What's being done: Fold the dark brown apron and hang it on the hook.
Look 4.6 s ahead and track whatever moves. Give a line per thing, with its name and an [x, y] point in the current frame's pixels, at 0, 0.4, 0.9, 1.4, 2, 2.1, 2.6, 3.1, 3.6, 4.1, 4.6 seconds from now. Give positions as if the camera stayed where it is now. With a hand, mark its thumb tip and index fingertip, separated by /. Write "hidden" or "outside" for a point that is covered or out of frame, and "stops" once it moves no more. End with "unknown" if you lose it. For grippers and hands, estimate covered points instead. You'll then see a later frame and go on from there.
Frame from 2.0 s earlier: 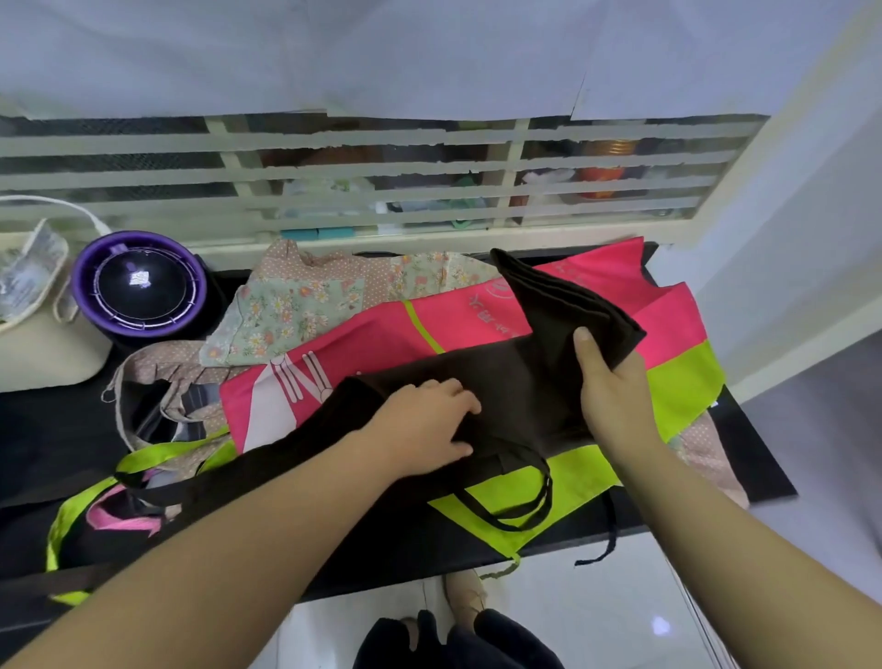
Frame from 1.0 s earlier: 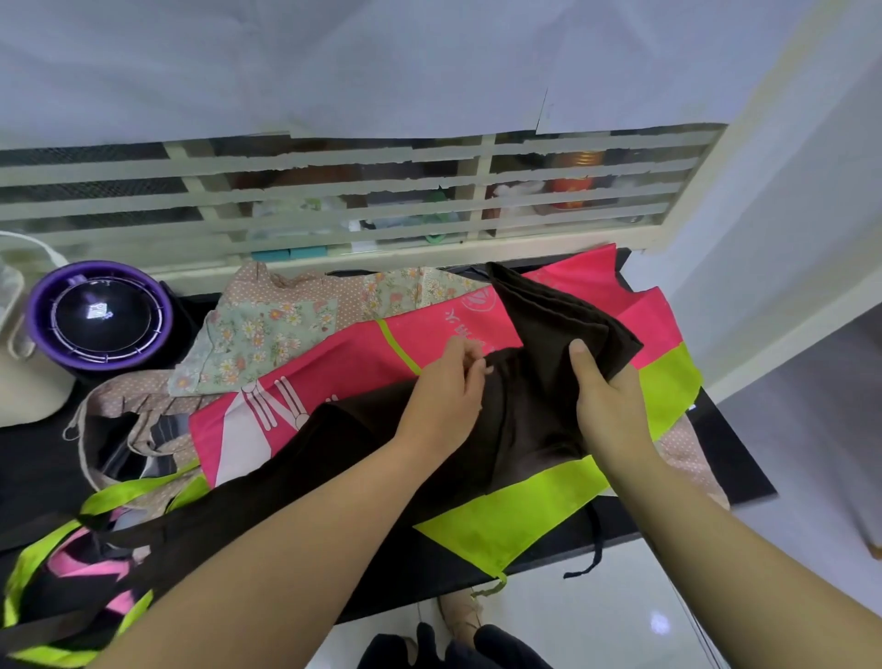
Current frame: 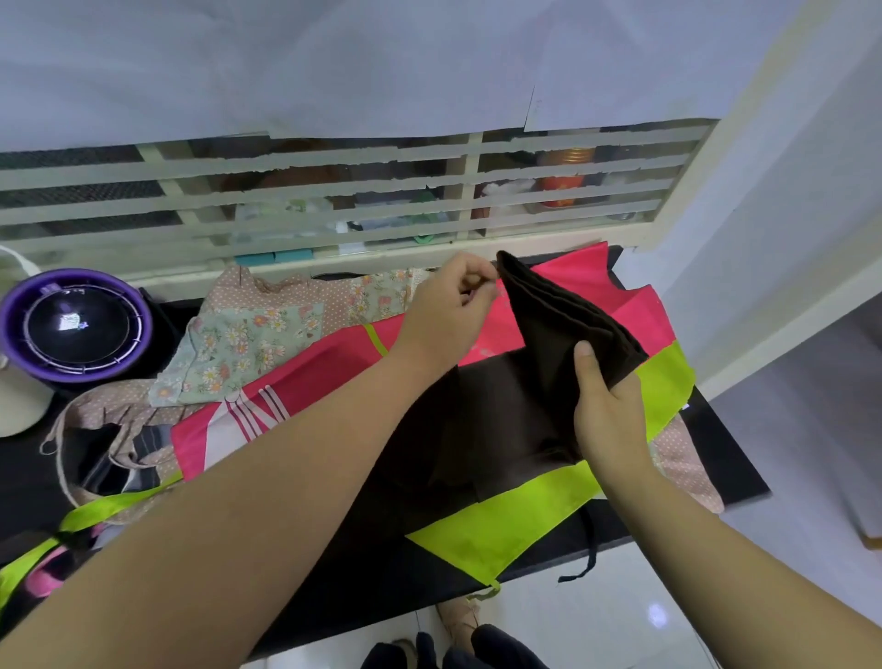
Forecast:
dark brown apron: [441, 441] [393, 420] [437, 481] [427, 439] [435, 439] [437, 444] [436, 480] [379, 443] [373, 432] [366, 434] [349, 437]
left hand: [488, 282]/[497, 277] [497, 421]/[513, 421] [482, 407]/[496, 410] [475, 324]/[454, 330] [517, 305]/[544, 310] [514, 310]/[539, 314] [444, 409]/[451, 392] [495, 441]/[504, 384] [462, 463]/[461, 431] [382, 516]/[377, 487] [327, 486]/[342, 456]
right hand: [579, 338]/[570, 322] [585, 332]/[570, 322] [523, 402]/[496, 370] [590, 319]/[583, 301] [566, 332]/[542, 344] [554, 335]/[532, 343] [544, 353]/[533, 346] [557, 349]/[549, 363] [452, 436]/[429, 400] [413, 507]/[366, 445] [366, 564]/[350, 462]

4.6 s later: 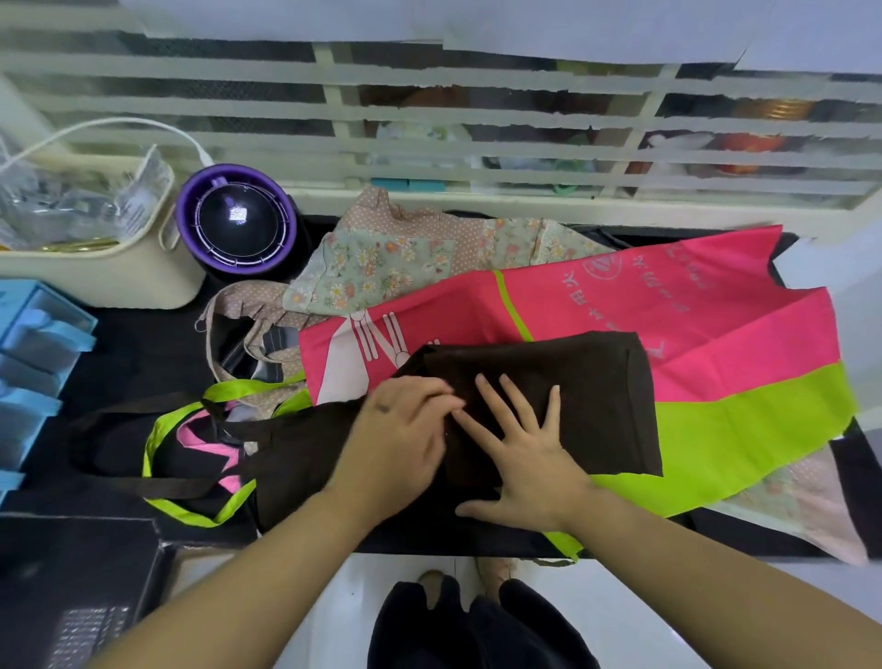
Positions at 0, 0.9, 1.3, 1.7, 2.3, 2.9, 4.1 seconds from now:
dark brown apron: [462, 379] [554, 345] [635, 250] [533, 372] [499, 334] [504, 328] [509, 318]
left hand: [438, 421]/[455, 396] [505, 394]/[491, 336] [585, 289]/[581, 251] [459, 249]/[509, 277] [439, 315]/[413, 271] [438, 310]/[439, 299] [464, 329]/[481, 333]
right hand: [457, 502]/[455, 403] [641, 279]/[635, 262] [679, 143]/[682, 143] [491, 289]/[499, 278] [585, 310]/[581, 311] [539, 325]/[524, 323] [533, 316]/[522, 315]

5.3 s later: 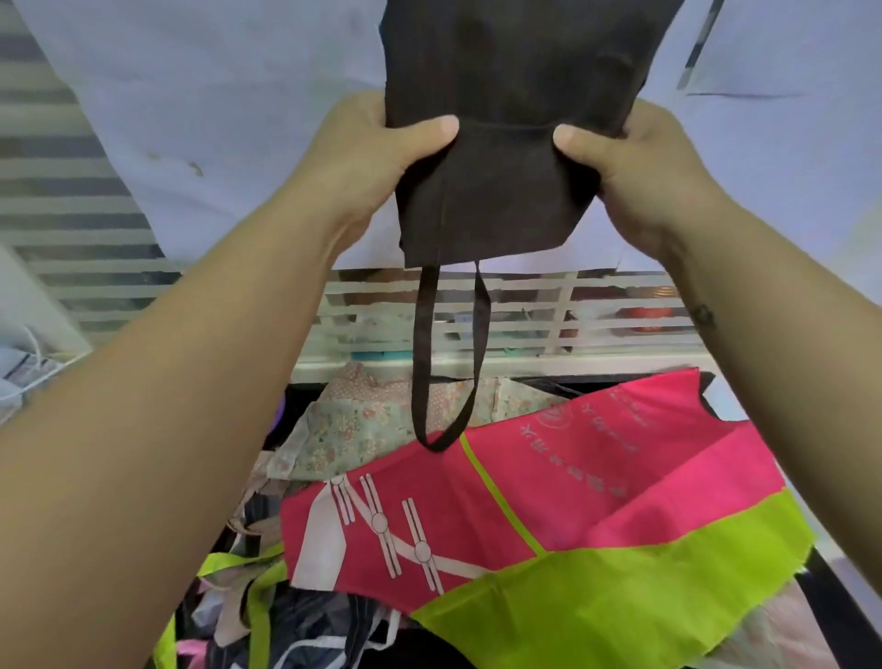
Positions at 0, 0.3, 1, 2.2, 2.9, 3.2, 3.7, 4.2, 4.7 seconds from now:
dark brown apron: [507, 110] [478, 370] [485, 531] [475, 469] [445, 433] [390, 401] [409, 402] [375, 336] [388, 351]
left hand: [453, 121]/[453, 101] [441, 392]/[435, 365] [456, 539]/[454, 518] [437, 460]/[447, 442] [408, 394]/[411, 389] [348, 362]/[351, 351] [369, 368]/[365, 358] [323, 341]/[348, 340] [345, 362]/[374, 364]
right hand: [557, 122]/[550, 100] [515, 398]/[506, 373] [523, 550]/[505, 524] [510, 433]/[499, 416] [481, 321]/[455, 323] [494, 351]/[492, 427] [525, 360]/[484, 317] [486, 460]/[500, 487] [555, 402]/[532, 352]

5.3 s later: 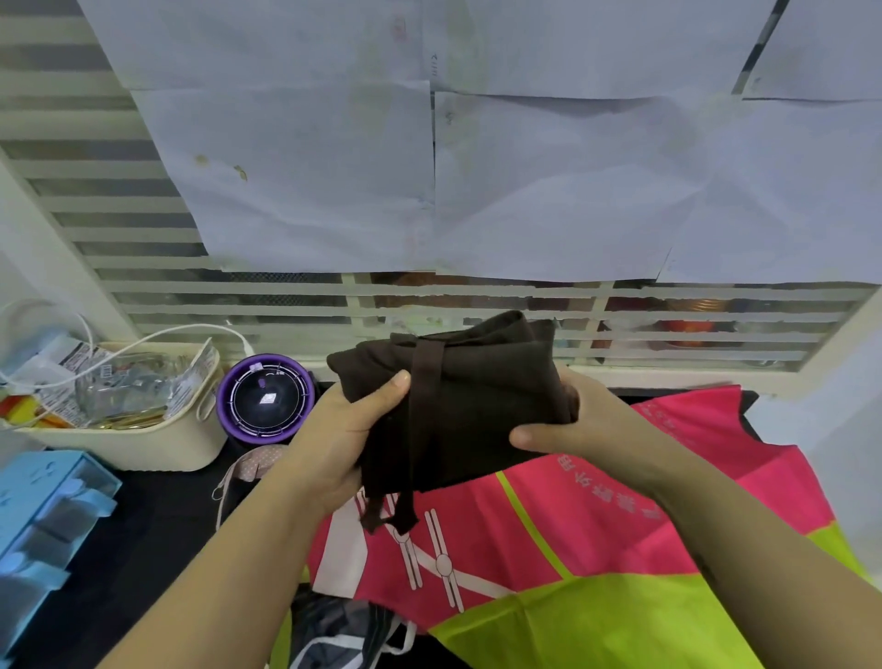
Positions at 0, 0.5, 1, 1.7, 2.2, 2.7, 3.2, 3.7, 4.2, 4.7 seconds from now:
dark brown apron: [455, 400] [486, 436] [501, 436] [476, 479] [474, 470] [445, 443] [376, 340] [433, 400] [472, 461] [478, 439]
left hand: [412, 378]/[423, 360] [460, 455]/[468, 423] [444, 421]/[458, 407] [456, 427]/[491, 418] [474, 496]/[491, 457] [448, 478]/[479, 433] [406, 366]/[394, 352] [434, 424]/[422, 402] [466, 503]/[489, 451] [464, 479]/[493, 434]
right hand: [498, 441]/[488, 386] [523, 414]/[509, 391] [557, 421]/[525, 403] [571, 441]/[550, 460] [532, 423]/[509, 410] [503, 402]/[454, 392] [481, 448]/[475, 444] [487, 410]/[465, 418] [502, 373]/[513, 399] [513, 430]/[495, 439]

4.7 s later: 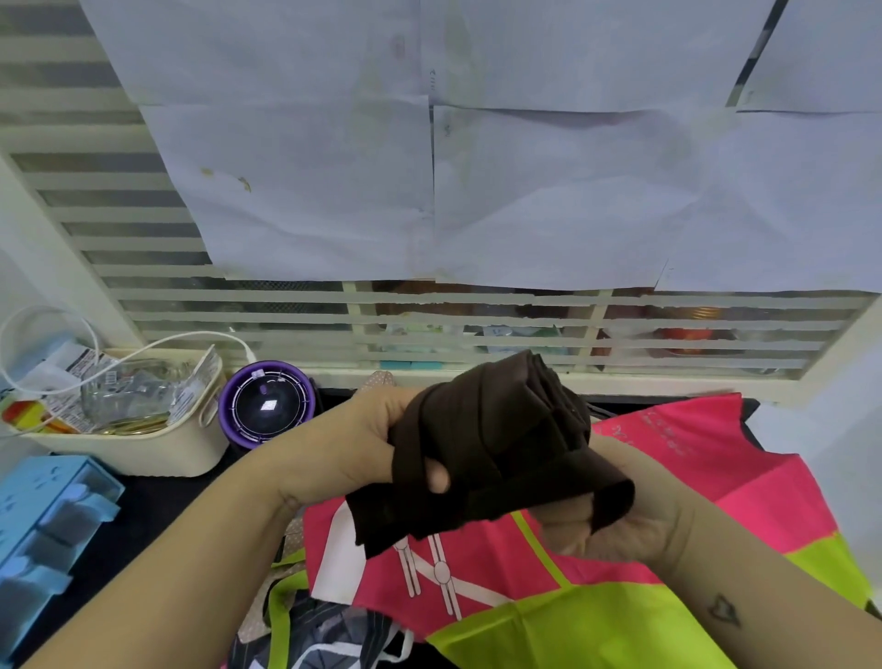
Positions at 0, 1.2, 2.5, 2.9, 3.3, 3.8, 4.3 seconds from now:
dark brown apron: [471, 448] [479, 439] outside outside outside outside outside
left hand: [457, 488]/[486, 444] [437, 413]/[437, 404] outside outside unknown
right hand: [507, 439]/[489, 449] [422, 329]/[425, 298] outside unknown

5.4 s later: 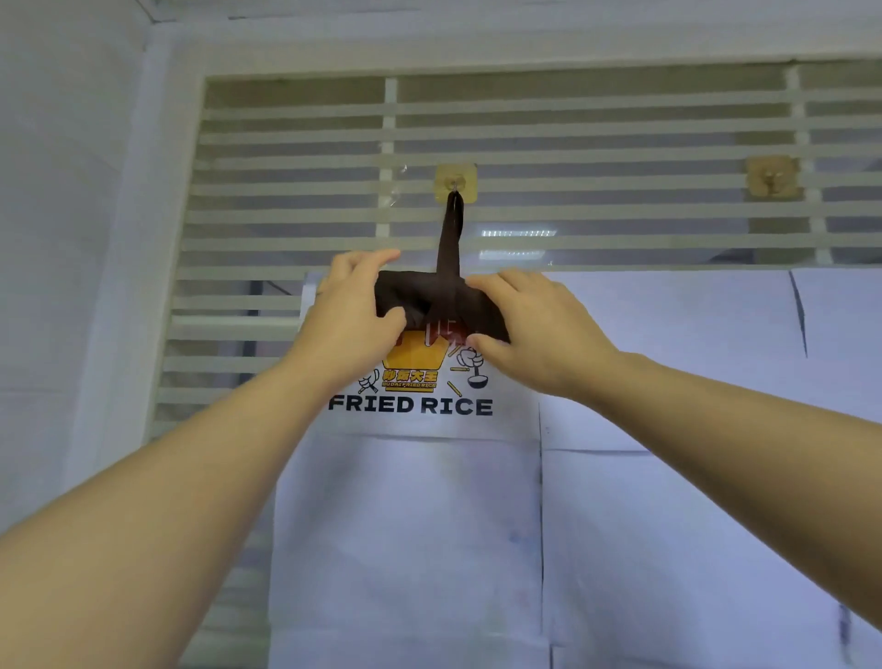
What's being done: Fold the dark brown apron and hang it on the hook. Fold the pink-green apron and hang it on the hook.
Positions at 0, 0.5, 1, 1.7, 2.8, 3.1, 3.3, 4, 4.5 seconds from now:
dark brown apron: [441, 301] hidden hidden hidden hidden [480, 332] stops
left hand: [398, 304]/[397, 242] outside outside unknown
right hand: [466, 326]/[465, 266] outside unknown

